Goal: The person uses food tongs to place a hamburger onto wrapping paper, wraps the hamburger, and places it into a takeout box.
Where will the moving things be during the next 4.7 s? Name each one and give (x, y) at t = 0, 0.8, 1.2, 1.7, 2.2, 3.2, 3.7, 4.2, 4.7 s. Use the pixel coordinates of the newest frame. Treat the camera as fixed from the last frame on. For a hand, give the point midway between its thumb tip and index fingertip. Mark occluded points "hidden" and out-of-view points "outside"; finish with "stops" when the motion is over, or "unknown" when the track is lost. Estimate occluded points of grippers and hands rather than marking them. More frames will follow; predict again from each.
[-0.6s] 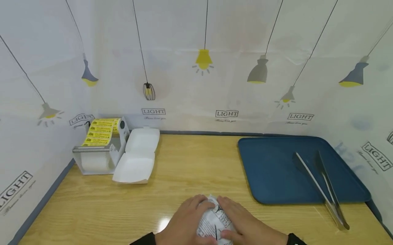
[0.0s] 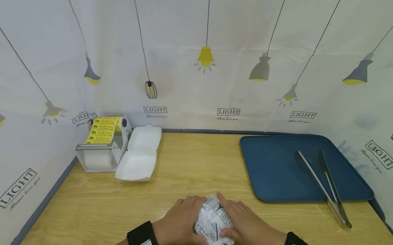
yellow sticker label: hidden hidden hidden hidden hidden (93, 148) (93, 147) (91, 147) (139, 162)
left hand: (211, 215) (209, 217) (209, 216) (198, 198) (95, 158) (92, 168) (82, 149) (85, 146) (129, 161)

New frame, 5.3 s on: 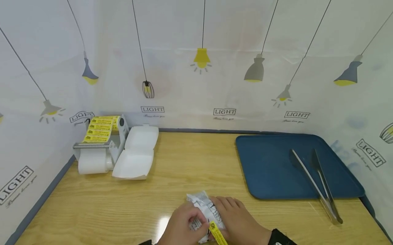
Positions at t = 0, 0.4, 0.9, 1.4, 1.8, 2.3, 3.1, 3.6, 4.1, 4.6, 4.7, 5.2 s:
yellow sticker label: (217, 233) (214, 231) (213, 231) (211, 226) stops
clamshell takeout box: (137, 152) (137, 152) (137, 152) (137, 152) (137, 152) (137, 152) (137, 152) (137, 152) (137, 152) (138, 153) (139, 155) (150, 171)
left hand: (207, 220) (205, 215) (211, 211) (210, 209) (209, 208) (209, 208) (210, 208) (209, 205) (163, 168) (143, 177) (143, 179) (153, 202)

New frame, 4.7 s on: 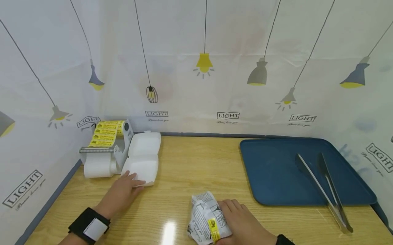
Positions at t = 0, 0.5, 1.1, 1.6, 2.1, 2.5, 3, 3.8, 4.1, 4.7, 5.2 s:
hamburger wrapped in printed paper: (208, 219) (208, 219) (206, 219) (200, 220) (204, 221) (201, 223) (154, 200) (162, 211) (161, 212) (162, 213) (164, 211)
yellow sticker label: (214, 229) (214, 230) (214, 229) (210, 230) (210, 230) (209, 232) (164, 205) (172, 215) (171, 216) (174, 217) (176, 216)
clamshell takeout box: (142, 159) (153, 175) (167, 198) (160, 190) stops
left hand: (147, 182) (156, 206) (166, 230) (208, 213) (206, 215) (204, 215) (168, 193) (172, 204) (172, 203) (167, 201) (170, 204)
right hand: (214, 217) (214, 218) (215, 218) (214, 217) (214, 218) (213, 220) (179, 199) (181, 208) (184, 204) (187, 205) (188, 205)

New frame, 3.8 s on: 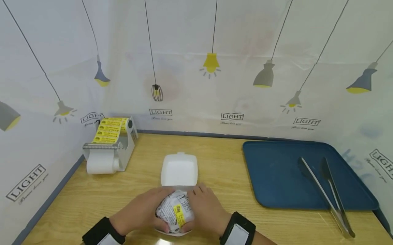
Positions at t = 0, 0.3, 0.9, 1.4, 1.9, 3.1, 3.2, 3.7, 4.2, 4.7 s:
clamshell takeout box: (178, 191) (178, 191) (178, 191) (178, 191) (178, 191) (172, 192) (173, 190) (172, 191) (168, 199) (166, 210)
left hand: (176, 203) (176, 202) (171, 200) (173, 203) (172, 204) (159, 154) (160, 153) (155, 154) (160, 177) (166, 208)
right hand: (184, 207) (187, 203) (190, 205) (191, 205) (191, 205) (196, 157) (197, 156) (201, 158) (200, 174) (194, 200)

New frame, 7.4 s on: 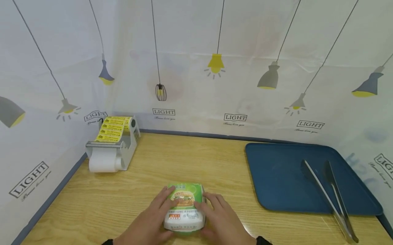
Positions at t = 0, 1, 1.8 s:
left hand: (179, 212) (182, 201) unknown
right hand: (196, 213) (190, 204) unknown

